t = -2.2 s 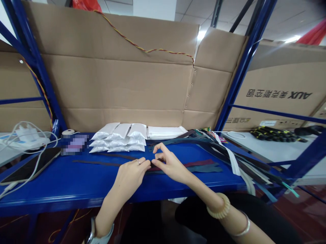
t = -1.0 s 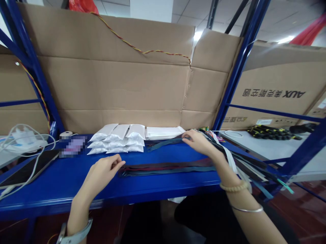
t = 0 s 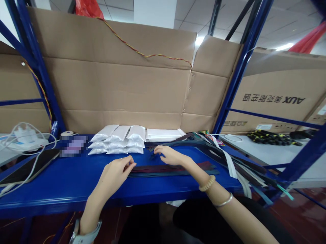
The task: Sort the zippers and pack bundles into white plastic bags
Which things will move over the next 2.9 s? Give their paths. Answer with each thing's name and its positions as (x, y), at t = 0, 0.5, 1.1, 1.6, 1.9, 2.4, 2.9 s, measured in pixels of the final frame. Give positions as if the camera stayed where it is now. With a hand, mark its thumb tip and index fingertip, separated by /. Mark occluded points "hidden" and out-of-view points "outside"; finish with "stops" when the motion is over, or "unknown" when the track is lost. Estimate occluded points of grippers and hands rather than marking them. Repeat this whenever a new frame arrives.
teal zipper: (179, 144) (176, 144) (175, 145) (161, 149) (146, 148) (141, 160) (120, 161)
left hand: (134, 163)/(132, 168) (141, 163)/(142, 165) (144, 164)/(142, 171) (123, 156)/(121, 161) (98, 153)/(95, 158) (134, 158)/(133, 156) (148, 164)/(149, 168)
right hand: (162, 156)/(153, 155) (154, 165)/(145, 162) (150, 165)/(153, 171) (172, 146)/(177, 152) (189, 143)/(193, 149) (168, 143)/(175, 154) (151, 162)/(161, 164)

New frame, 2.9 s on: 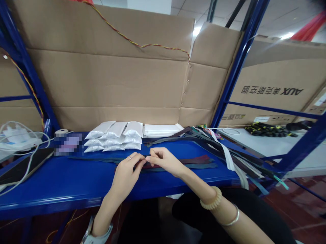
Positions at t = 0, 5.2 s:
teal zipper: (110, 160) (161, 163)
left hand: (144, 160)/(146, 164) (147, 170)/(149, 173)

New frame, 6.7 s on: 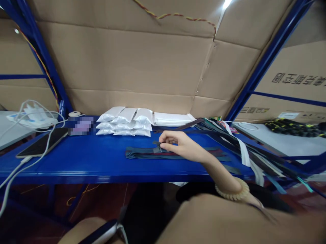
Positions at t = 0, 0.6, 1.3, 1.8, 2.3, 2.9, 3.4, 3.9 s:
gray zipper: (206, 159) (219, 162) (216, 161) (211, 159) (217, 163) (202, 158) (200, 158) (149, 130)
right hand: (161, 146)/(161, 147) (162, 145)/(163, 144) (160, 144)/(160, 146) (160, 143)/(161, 143) (160, 146)/(159, 148) (155, 145)/(156, 148) (164, 142)/(166, 147) (200, 124)/(203, 131)

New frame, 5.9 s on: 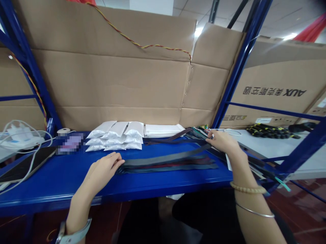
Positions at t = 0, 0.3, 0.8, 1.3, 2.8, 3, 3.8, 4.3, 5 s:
navy zipper: (171, 140) (171, 140) (169, 139) (168, 146) (178, 149) (178, 149) (164, 149) (125, 140) (163, 167)
left hand: (122, 159)/(120, 164) (123, 158)/(121, 163) (124, 157)/(124, 161) (138, 155)/(140, 160) (144, 157)/(139, 168) (144, 157)/(139, 167) (126, 151)/(121, 165) unknown
right hand: (208, 139)/(210, 138) (172, 140)/(170, 138) (158, 139)/(157, 138) (164, 149)/(162, 150) (146, 166)/(145, 172) (149, 165)/(148, 171) (161, 149)/(169, 152) (171, 129)/(173, 131) (167, 137)/(177, 147)

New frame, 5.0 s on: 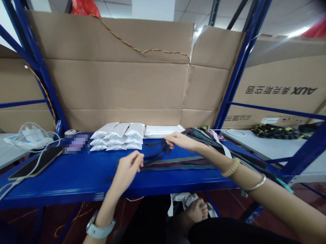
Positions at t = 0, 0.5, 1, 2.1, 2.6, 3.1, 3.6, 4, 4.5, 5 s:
navy zipper: (148, 160) (152, 161) (148, 165) (150, 159) (153, 145) (161, 147) (170, 156) (171, 164) stops
left hand: (141, 155)/(141, 164) (156, 160)/(155, 165) (154, 161)/(154, 165) (143, 163)/(141, 166) (100, 158)/(104, 157) (106, 158)/(107, 161) (118, 162)/(115, 168) (125, 159)/(121, 165) (149, 139)/(152, 143) (154, 141)/(154, 144)
right hand: (164, 137)/(173, 147) (156, 147)/(166, 160) (152, 156)/(157, 161) (164, 158)/(165, 152) (208, 134)/(210, 132) (216, 137)/(215, 136) (226, 149)/(224, 148) (215, 146)/(213, 142) (153, 142)/(151, 143) (159, 140)/(157, 142)

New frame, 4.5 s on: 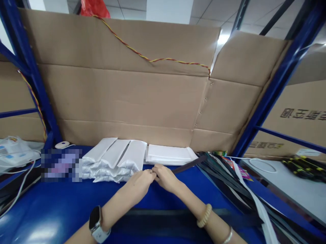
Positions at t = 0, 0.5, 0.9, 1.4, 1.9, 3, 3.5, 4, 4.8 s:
dark brown zipper: (190, 165) (190, 167) (184, 166) (184, 165) (172, 173) (154, 161) (155, 165) (167, 185) (157, 202)
left hand: (149, 178)/(153, 182) (156, 181)/(155, 185) (155, 173)/(153, 177) (161, 177)/(156, 182) (152, 164)/(146, 168) (165, 182)/(162, 187) (162, 185)/(160, 191) (154, 189)/(150, 194) (170, 243)/outside
right hand: (155, 177)/(152, 177) (163, 179)/(160, 183) (159, 184)/(156, 186) (161, 180)/(163, 190) (175, 175)/(179, 179) (175, 168)/(181, 183) (165, 187)/(168, 184) (194, 202)/(193, 192) outside/(176, 235)

